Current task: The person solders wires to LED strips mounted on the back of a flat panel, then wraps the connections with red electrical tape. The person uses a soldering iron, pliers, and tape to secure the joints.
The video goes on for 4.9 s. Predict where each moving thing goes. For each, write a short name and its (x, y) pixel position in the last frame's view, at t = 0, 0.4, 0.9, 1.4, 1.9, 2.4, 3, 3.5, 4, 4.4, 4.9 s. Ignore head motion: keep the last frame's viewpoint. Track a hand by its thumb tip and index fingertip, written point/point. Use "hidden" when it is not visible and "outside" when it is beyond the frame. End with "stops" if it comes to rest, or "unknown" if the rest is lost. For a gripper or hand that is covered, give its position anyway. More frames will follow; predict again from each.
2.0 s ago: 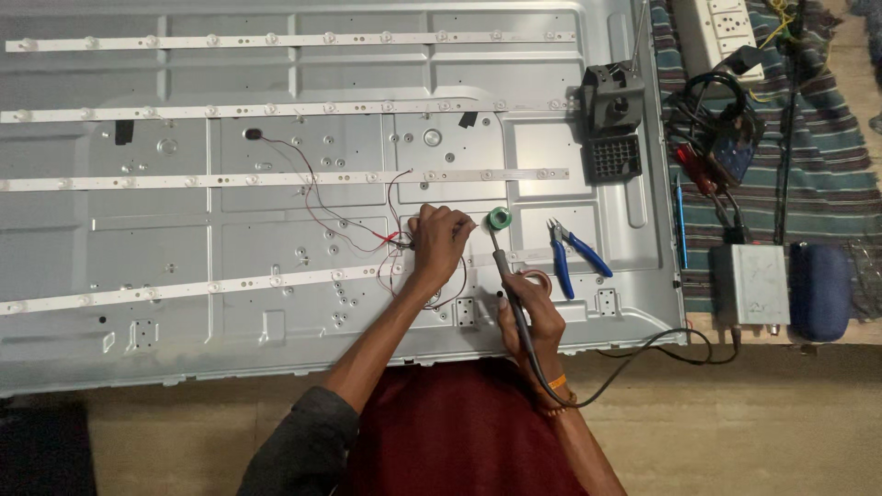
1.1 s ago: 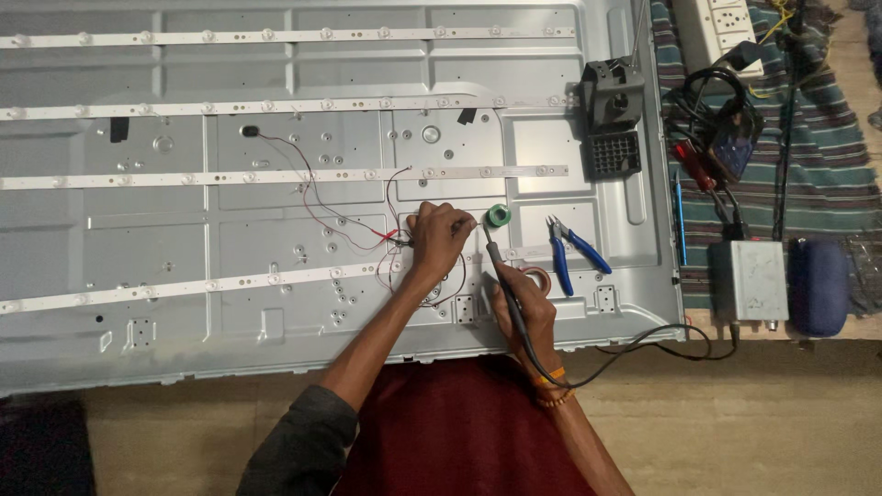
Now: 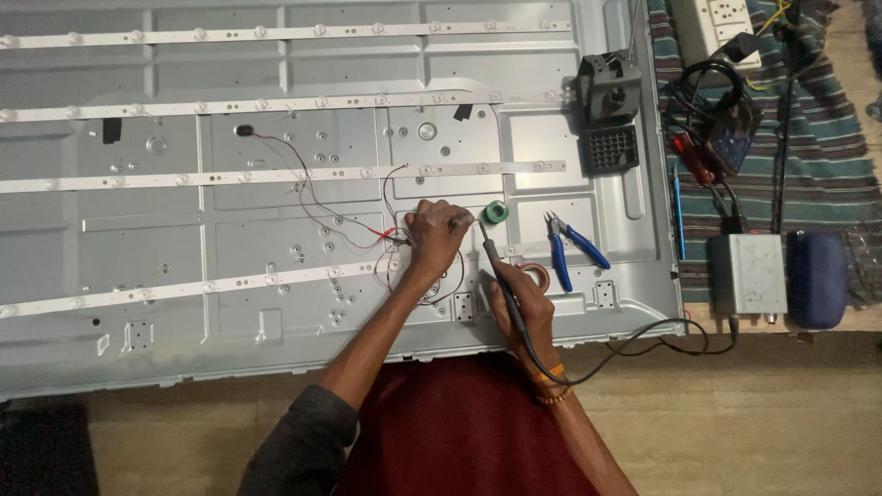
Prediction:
grey soldering iron: (499, 271) (502, 270) (498, 270) (502, 271) (500, 272) (500, 273) (505, 269) (514, 271) (503, 179) (527, 192) (524, 194)
left hand: (471, 219)/(468, 220) (471, 218)/(467, 220) (471, 219)/(468, 221) (472, 219)/(469, 220) (474, 219)/(469, 222) (474, 219)/(470, 222) (473, 218)/(468, 220) (472, 220)/(467, 222) (456, 209)/(455, 214) (475, 230)/(476, 212) (480, 241)/(478, 234)
right hand: (495, 284)/(498, 261) (498, 284)/(501, 261) (496, 284)/(499, 261) (499, 283)/(502, 261) (496, 283)/(499, 260) (497, 284)/(501, 260) (502, 282)/(505, 259) (514, 285)/(517, 263) (502, 212)/(495, 201) (488, 228)/(516, 202) (485, 219)/(511, 200)

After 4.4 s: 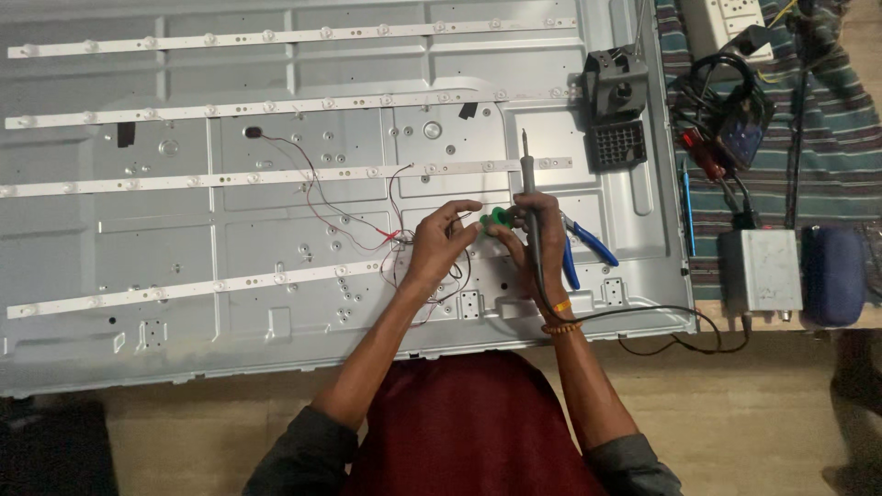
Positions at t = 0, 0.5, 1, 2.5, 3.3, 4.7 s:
grey soldering iron: (529, 190) (525, 193) (518, 179) (504, 271) (501, 270) (524, 271)
green solder spool: (500, 218) (498, 217) (500, 202) (491, 202) stops
left hand: (477, 228)/(479, 211) (483, 240)/(481, 233) (447, 210)/(451, 202) (467, 221)/(462, 223) stops
right hand: (490, 227)/(519, 200) (487, 218)/(513, 198) (481, 201)/(505, 183) (499, 288)/(507, 271) (497, 286)/(504, 266) (516, 287)/(526, 268)

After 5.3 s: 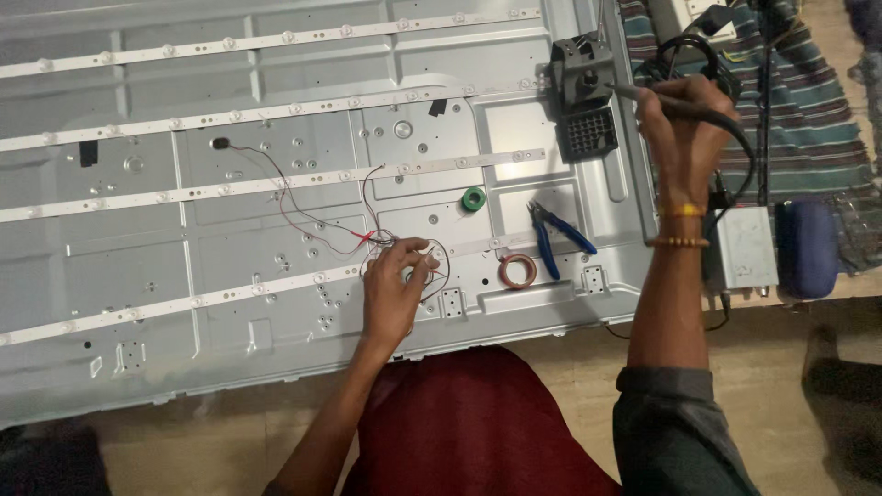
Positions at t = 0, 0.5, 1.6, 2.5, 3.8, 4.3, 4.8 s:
grey soldering iron: (661, 102) (606, 74) (602, 95) stops
blue-handled cutting pliers: (553, 231) (553, 231) (552, 223) (475, 298) (473, 308) (530, 242) (530, 233)
left hand: (429, 258)/(426, 251) (429, 257)/(424, 256) (430, 248)/(438, 254) (444, 263)/(452, 267) (439, 261)/(440, 262) (507, 381)/(493, 338) (392, 280)/(389, 280)
right hand: (647, 93)/(653, 97) (611, 66)/(620, 60) (539, 232)/(563, 208) (466, 305)/(465, 283) (462, 312)/(466, 291) (522, 250)/(534, 228) (519, 239)/(536, 219)

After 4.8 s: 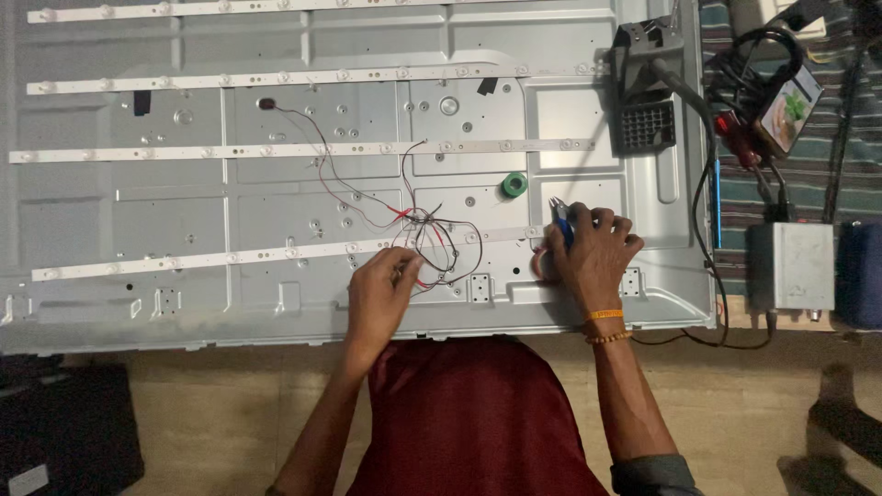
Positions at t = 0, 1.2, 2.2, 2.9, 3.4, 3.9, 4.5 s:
left hand: (420, 260)/(416, 260) (471, 270)/(470, 273) (420, 260)/(420, 264) (425, 266)/(425, 270) (435, 275)/(432, 267) (448, 263)/(446, 261) (452, 257)/(451, 257)
right hand: (553, 232)/(574, 213) (472, 251)/(467, 235) (468, 263)/(466, 245) (470, 263)/(473, 254) (465, 269)/(466, 262) (496, 257)/(511, 228) (526, 288)/(531, 286)

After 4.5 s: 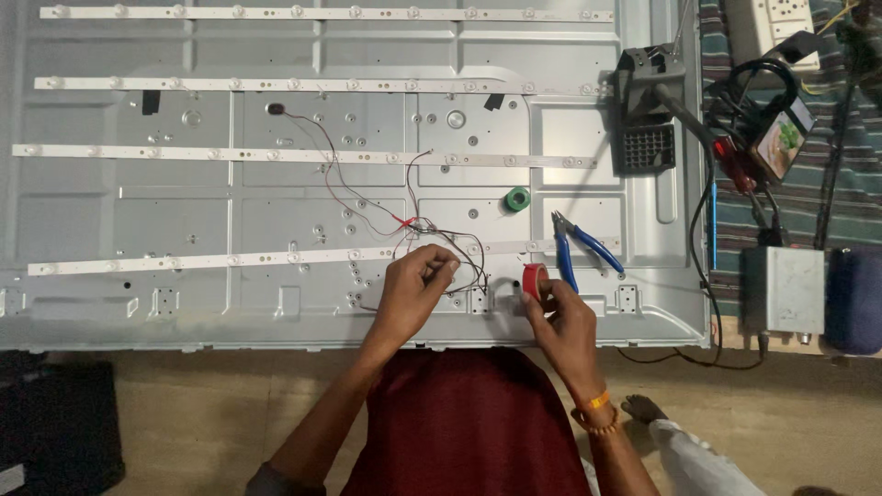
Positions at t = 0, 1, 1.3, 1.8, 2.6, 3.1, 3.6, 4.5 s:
red electrical tape roll: (536, 282) (306, 261) (232, 253) (208, 238) (210, 239) (224, 227) (242, 243) (228, 194)
thin red and black wires: (425, 231) (411, 228) (387, 221) (388, 242) (394, 266) (414, 259) (402, 256) (418, 249)
left hand: (455, 264)/(454, 264) (340, 256)/(343, 248) (291, 241)/(305, 240) (280, 223)/(280, 225) (286, 226)/(287, 224) (295, 211)/(304, 213) (298, 214)/(306, 214) (303, 229)/(298, 221)
right hand: (526, 297)/(531, 295) (353, 280)/(355, 274) (305, 274)/(310, 269) (290, 260)/(295, 255) (308, 233)/(309, 220) (319, 228)/(332, 205) (316, 259)/(330, 253) (338, 199)/(334, 177)

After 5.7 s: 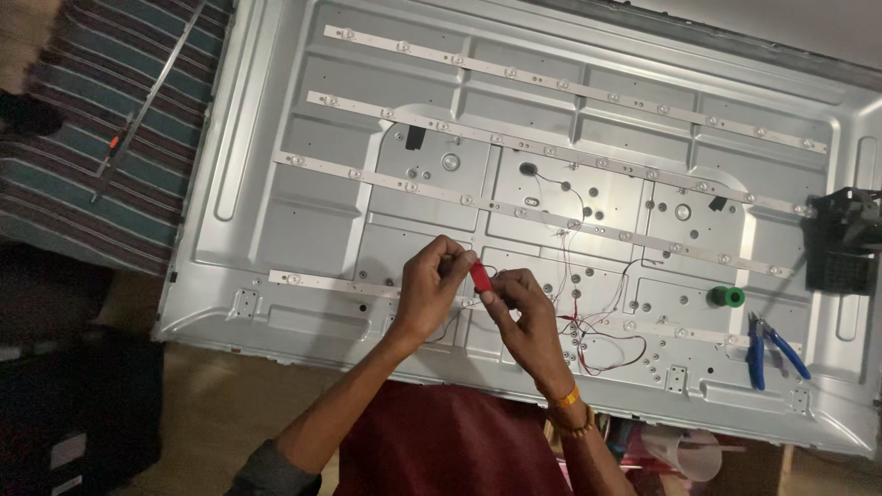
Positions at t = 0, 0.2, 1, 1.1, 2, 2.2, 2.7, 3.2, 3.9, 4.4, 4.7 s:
red electrical tape roll: (481, 278) (481, 281) (482, 289) (484, 293) (479, 278) (479, 286) (478, 247) (478, 257) (458, 292) (478, 253) (482, 251)
thin red and black wires: (584, 327) (586, 327) (588, 328) (590, 326) (566, 320) (571, 324) (595, 320) (565, 316) (555, 319) (574, 315) (559, 317)
left hand: (473, 256)/(464, 266) (473, 256)/(467, 264) (479, 262)/(475, 266) (483, 271)/(481, 267) (469, 256)/(469, 260) (463, 262)/(470, 255) (471, 272)/(465, 283) (469, 265)/(469, 279) (457, 265)/(453, 266) (467, 275)/(466, 275) (458, 255)/(467, 268)
right hand: (483, 296)/(486, 285) (489, 287)/(505, 274) (493, 272)/(493, 267) (495, 272)/(497, 267) (477, 293)/(494, 276) (486, 287)/(503, 281) (524, 238)/(519, 242) (466, 286)/(482, 269) (456, 309)/(461, 308) (515, 248)/(506, 253) (469, 284)/(486, 262)

